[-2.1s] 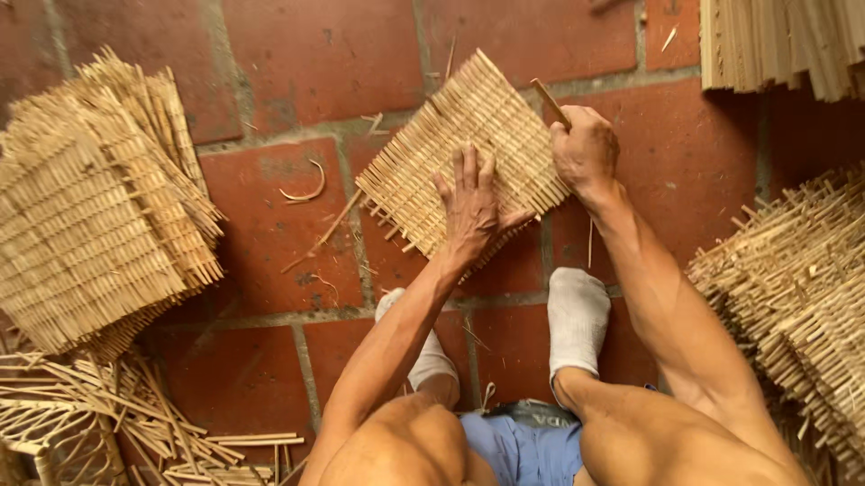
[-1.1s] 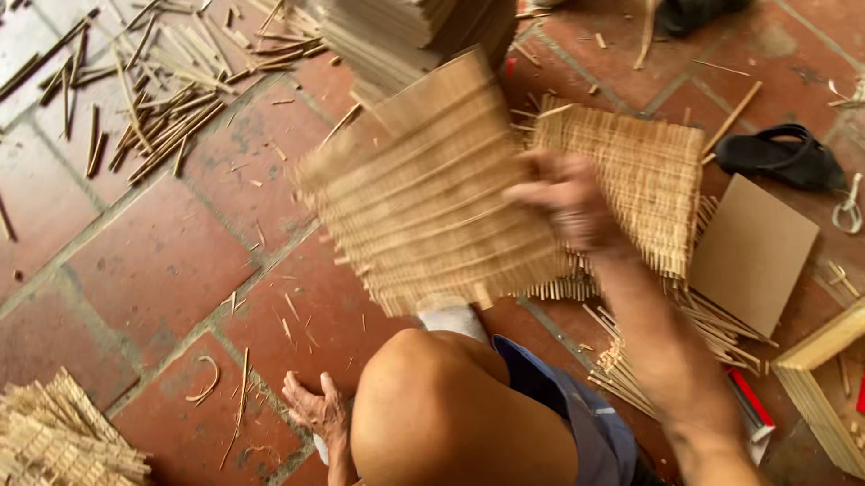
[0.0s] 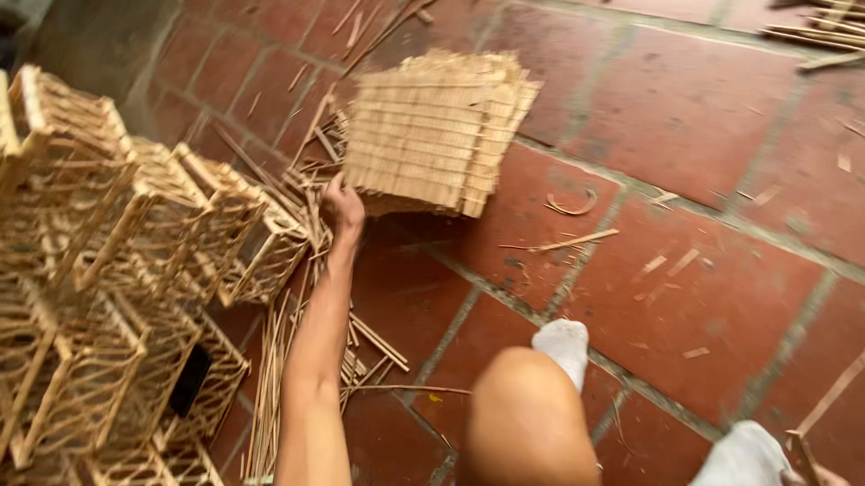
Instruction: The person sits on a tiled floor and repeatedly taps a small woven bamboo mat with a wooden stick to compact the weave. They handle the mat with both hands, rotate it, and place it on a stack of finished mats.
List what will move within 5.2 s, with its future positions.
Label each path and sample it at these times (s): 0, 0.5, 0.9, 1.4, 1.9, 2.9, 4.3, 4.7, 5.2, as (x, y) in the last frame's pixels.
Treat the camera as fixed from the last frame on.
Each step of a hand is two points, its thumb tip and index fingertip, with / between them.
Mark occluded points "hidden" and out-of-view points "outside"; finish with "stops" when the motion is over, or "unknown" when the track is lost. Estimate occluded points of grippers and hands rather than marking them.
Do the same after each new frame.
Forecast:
flat wooden stick: (803, 456) (779, 450) (761, 445) (785, 435) outside outside (790, 302) (781, 293) outside
woven bamboo mat: (412, 138) (417, 138) (402, 120) (526, 102) (703, 316) (685, 338) (706, 341) (713, 342) (727, 339)
left hand: (347, 177)/(344, 164) (351, 127)/(345, 125) (349, 104)/(349, 101) (436, 92)/(456, 75) (629, 273)/(637, 268) (756, 430)/(786, 391) (722, 395)/(732, 333) (725, 395)/(732, 332) (643, 297)/(641, 275)

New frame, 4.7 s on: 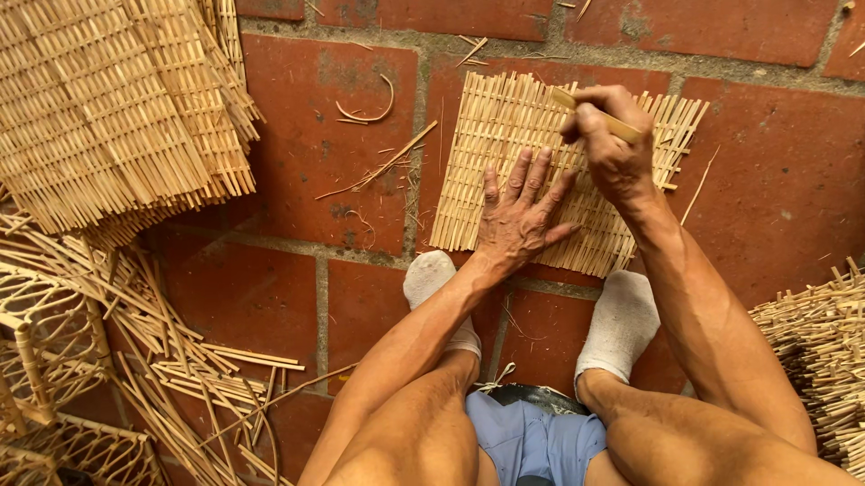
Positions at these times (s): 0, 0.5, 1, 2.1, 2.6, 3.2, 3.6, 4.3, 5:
flat wooden stick: (600, 119) (729, 167) (699, 225) (838, 295) (695, 181) (697, 179) (698, 190) outside outside
woven bamboo mat: (561, 173) (568, 176) (554, 179) (587, 183) (537, 170) (549, 182) (544, 162) outside (789, 373)
left hand: (579, 231)/(570, 168) (477, 177)/(468, 150) (452, 159)/(452, 150) (427, 164)/(437, 168) (454, 179)/(434, 119) (471, 205)/(444, 136) (450, 189)/(436, 145) outside (771, 341)/(784, 321)
right hand: (588, 103)/(577, 106) (734, 127)/(715, 127) (686, 192)/(682, 193) (766, 267)/(773, 231) (657, 185)/(666, 172) (652, 184)/(657, 184) (655, 197)/(668, 165) outside outside

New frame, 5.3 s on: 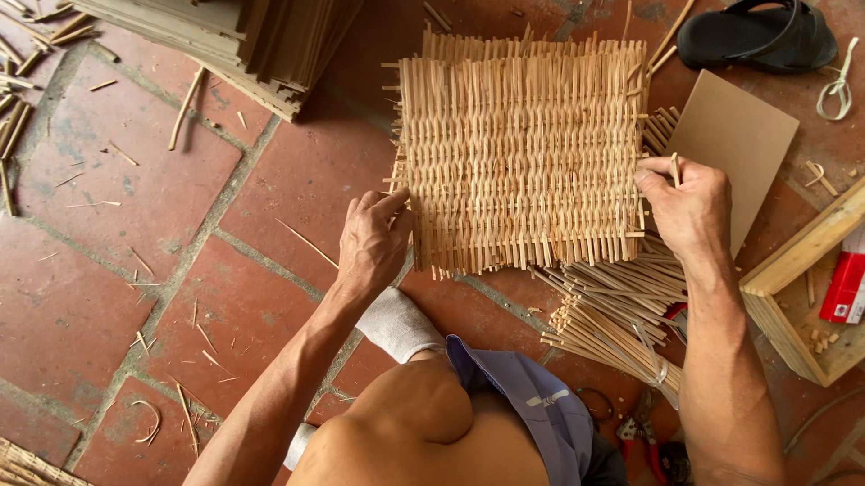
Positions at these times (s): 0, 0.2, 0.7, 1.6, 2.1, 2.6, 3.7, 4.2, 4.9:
flat wooden stick: (676, 170) (672, 175) (731, 186) (843, 222) (685, 196) hidden (401, 218) (167, 252) (316, 229)
woven bamboo mat: (524, 159) (521, 161) (523, 168) (557, 147) (523, 144) (382, 208) stops
woven bamboo mat: outside outside outside outside outside outside outside outside (158, 379)
left hand: (405, 209)/(405, 192) (407, 207)/(407, 195) (403, 208)/(401, 196) (404, 202)/(407, 190) (410, 188)/(405, 173) (34, 453)/(28, 441) outside outside (161, 428)/(170, 413)
right hand: (643, 172)/(642, 167) (646, 179)/(644, 171) (682, 175)/(675, 162) (756, 207)/(749, 205) (645, 184)/(651, 170) (404, 293)/(393, 286) (388, 241)/(390, 238) (160, 275)/(164, 282) (311, 265)/(309, 258)

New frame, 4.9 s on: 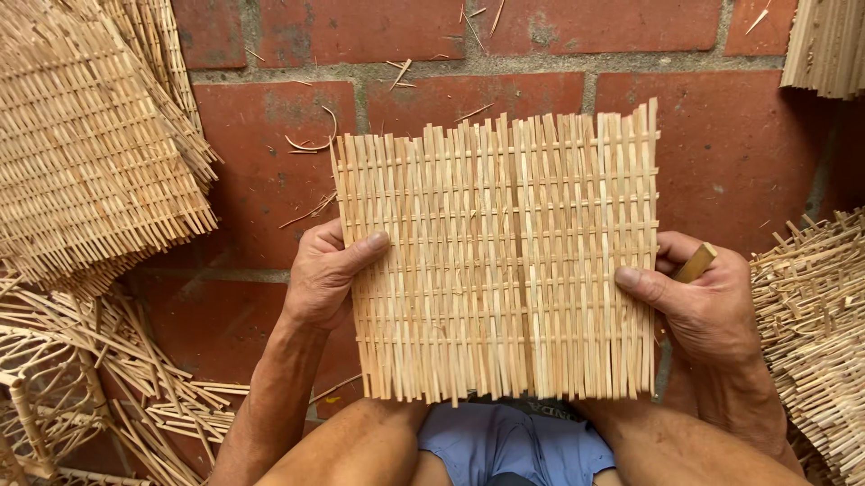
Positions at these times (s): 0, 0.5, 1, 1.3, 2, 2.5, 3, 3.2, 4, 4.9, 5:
flat wooden stick: (693, 265) (662, 211) (640, 175) (671, 218) (564, 268) (548, 272) (544, 280) (514, 269) (618, 280) (651, 237) (672, 241)
woven bamboo mat: (503, 257) (526, 186) (535, 172) (536, 178) (548, 176) (547, 175) (550, 176) (545, 175) (514, 178) (517, 188) (519, 190)
left hand: (377, 234)/(387, 223) (405, 235)/(436, 218) (461, 233)/(453, 204) (457, 219)/(452, 186) (531, 215)/(543, 171) (530, 212)/(543, 171) (530, 213)/(543, 169) (526, 210)/(536, 167) (569, 234)/(585, 185) (562, 260)/(577, 219) (550, 261)/(563, 226)
right hand: (636, 272)/(632, 258) (654, 222)/(639, 203) (622, 182)/(632, 163) (664, 180)/(641, 190) (560, 257)/(559, 259) (544, 264)/(540, 268) (530, 270)/(526, 275) (504, 267)/(497, 262) (617, 271)/(611, 272) (653, 224)/(640, 231) (663, 203)/(653, 222)

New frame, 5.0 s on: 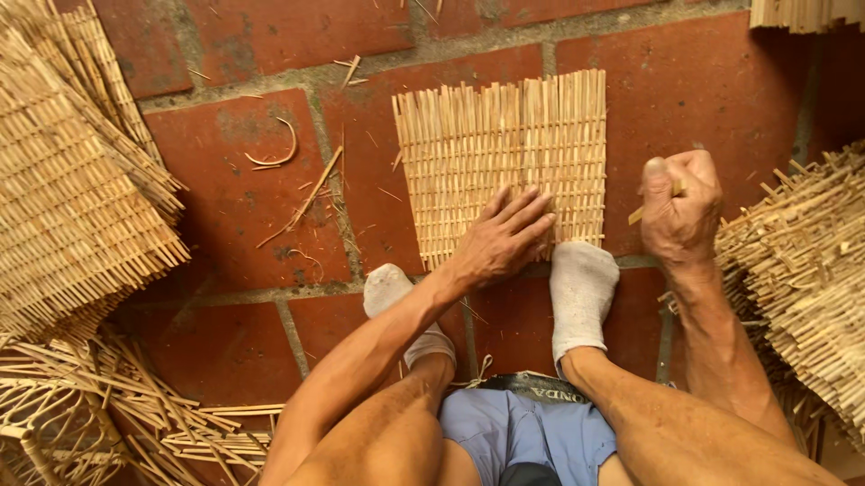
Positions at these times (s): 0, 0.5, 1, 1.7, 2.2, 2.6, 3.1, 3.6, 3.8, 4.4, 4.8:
flat wooden stick: (658, 203) (636, 169) hidden hidden hidden hidden (617, 210) (572, 196) (579, 164) (587, 190) (590, 201)
woven bamboo mat: (504, 169) (505, 167) (513, 120) outside stops
woven bamboo mat: (68, 216) (68, 216) (68, 216) (68, 216) (68, 216) (71, 176) (42, 183) (23, 170) (118, 131) (497, 151) (495, 151)
left hand: (538, 240)/(546, 202) (407, 203)/(392, 180) (392, 144)/(385, 110) (800, 248)/(816, 196) (65, 189)/(45, 168) (5, 268)/outside outside (30, 154)/(24, 128) (73, 185)/(61, 150) (417, 205)/(416, 193) (410, 223)/(383, 235)
right hand: (644, 165)/(637, 186) (603, 176)/(605, 169) (631, 172)/(637, 149) outside (617, 244)/(607, 228) unknown

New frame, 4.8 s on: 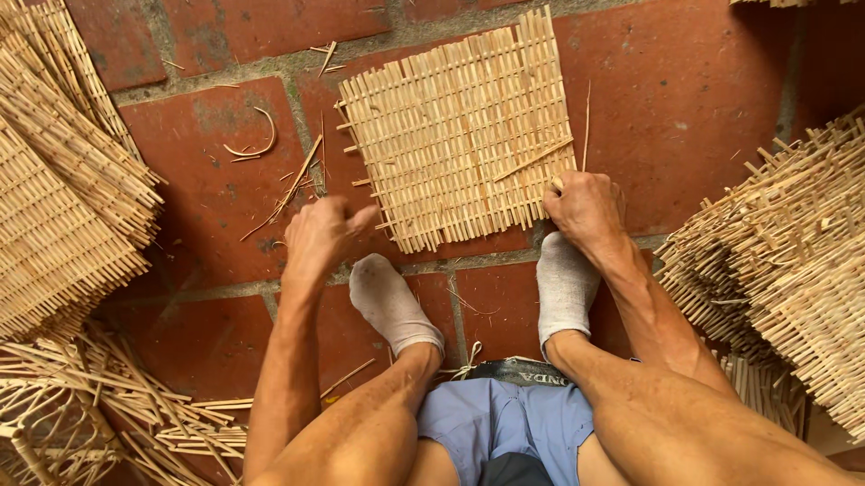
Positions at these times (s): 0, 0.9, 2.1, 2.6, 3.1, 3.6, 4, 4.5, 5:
flat wooden stick: (558, 185) (556, 187) (561, 188) (557, 190) (553, 191) (591, 184) (589, 165) hidden hidden
woven bamboo mat: (459, 135) (461, 132) (464, 135) (457, 138) (459, 130) (465, 144) (470, 155) (465, 157) (464, 117)
left hand: (374, 212)/(348, 224) (526, 147)/(533, 111) (519, 144)/(530, 117) (511, 146)/(532, 124) (519, 146)/(514, 124) (516, 162)/(521, 148) (500, 190)/(486, 146) (368, 167)/(357, 146) (337, 183)/(338, 159)
right hand: (551, 189)/(564, 198) (561, 191)/(566, 203) (569, 185)/(567, 199) (580, 182)/(575, 186) (565, 191)/(565, 204) (571, 179)/(582, 183) (574, 164)/(584, 160) (571, 136)/(571, 125) (589, 136)/(571, 126)

